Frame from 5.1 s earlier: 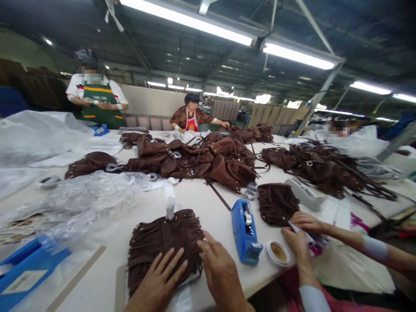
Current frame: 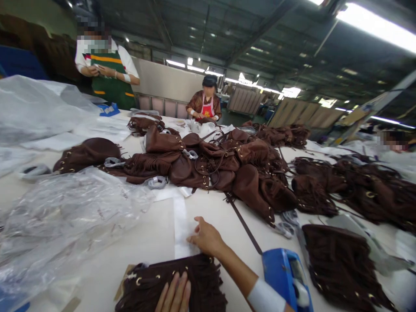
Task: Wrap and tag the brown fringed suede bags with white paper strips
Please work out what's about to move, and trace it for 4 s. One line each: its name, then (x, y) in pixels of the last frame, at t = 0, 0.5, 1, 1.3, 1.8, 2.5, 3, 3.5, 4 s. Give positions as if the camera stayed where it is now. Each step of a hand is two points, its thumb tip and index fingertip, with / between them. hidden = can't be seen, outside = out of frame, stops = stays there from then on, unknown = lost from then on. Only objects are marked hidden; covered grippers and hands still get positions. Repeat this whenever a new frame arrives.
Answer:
brown fringed suede bag: hidden hidden hidden (171, 306) outside outside outside outside outside
white paper strip: (182, 236) (173, 228) (177, 227) (178, 233) (182, 278) outside outside outside outside
right hand: (192, 239)/(196, 221) (182, 239)/(182, 236) (178, 235)/(180, 223) (173, 229)/(175, 216) (182, 300)/(187, 259) outside/(187, 288) outside outside outside

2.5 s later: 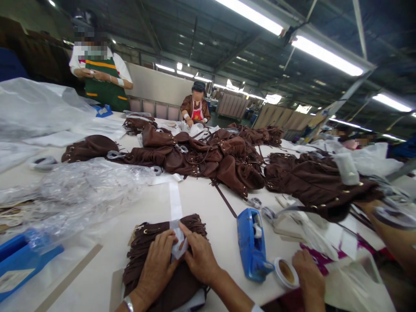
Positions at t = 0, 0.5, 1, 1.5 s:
white paper strip: (179, 241) (177, 251) (176, 254) (178, 256)
left hand: (179, 253)/(177, 240) (169, 254)/(179, 248) (170, 276)/(180, 259) (165, 282)/(182, 267)
right hand: (188, 253)/(181, 225) (188, 265)/(177, 254) (185, 278)/(176, 270) outside

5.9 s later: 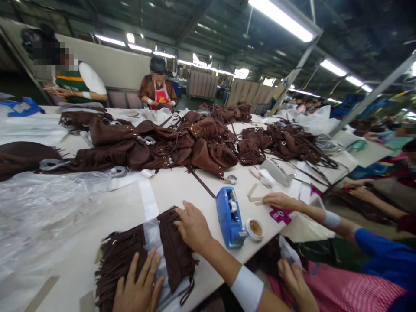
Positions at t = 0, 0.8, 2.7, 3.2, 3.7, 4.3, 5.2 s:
brown fringed suede bag: (146, 263) (149, 263) hidden (148, 226) (145, 251) (137, 285) (137, 266)
white paper strip: (155, 251) (155, 252) hidden hidden (151, 243) (150, 267) (142, 251)
right hand: (182, 223)/(179, 213) (200, 264)/(194, 242) unknown

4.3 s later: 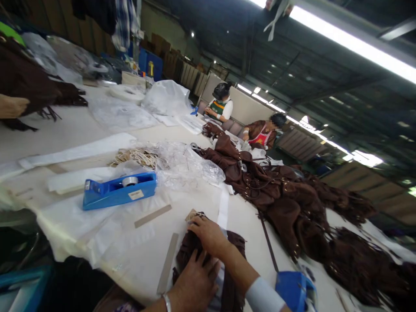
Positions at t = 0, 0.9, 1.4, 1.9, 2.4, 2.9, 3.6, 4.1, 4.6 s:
brown fringed suede bag: (209, 270) (212, 256) (217, 263) (214, 261) (213, 259) (217, 262) (220, 263) (223, 263) (219, 262)
white paper strip: (220, 269) (220, 249) (220, 261) (219, 258) (219, 257) (222, 260) stops
left hand: (221, 289)/(223, 265) (218, 283)/(222, 264) (202, 265)/(212, 263) (176, 257)/(188, 248) (179, 254)/(189, 246) (185, 260)/(190, 240) (197, 272)/(193, 276) (182, 283)/(171, 289) unknown
right hand: (198, 235)/(188, 231) (225, 289)/(217, 265) outside/(213, 283) (218, 305)/(212, 282) (220, 308)/(213, 283) outside/(214, 282) outside/(215, 281) stops

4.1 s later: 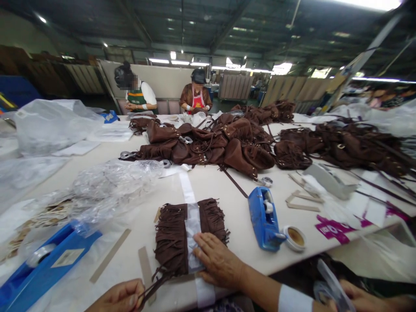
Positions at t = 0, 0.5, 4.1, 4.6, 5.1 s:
brown fringed suede bag: (190, 236) (190, 236) hidden hidden (199, 237)
white paper strip: (193, 232) (193, 233) hidden hidden (202, 228)
right hand: (198, 277)/(193, 252) (199, 277)/(193, 251) (297, 296)/(290, 285) (288, 280)/(278, 269) (219, 272)/(212, 255)

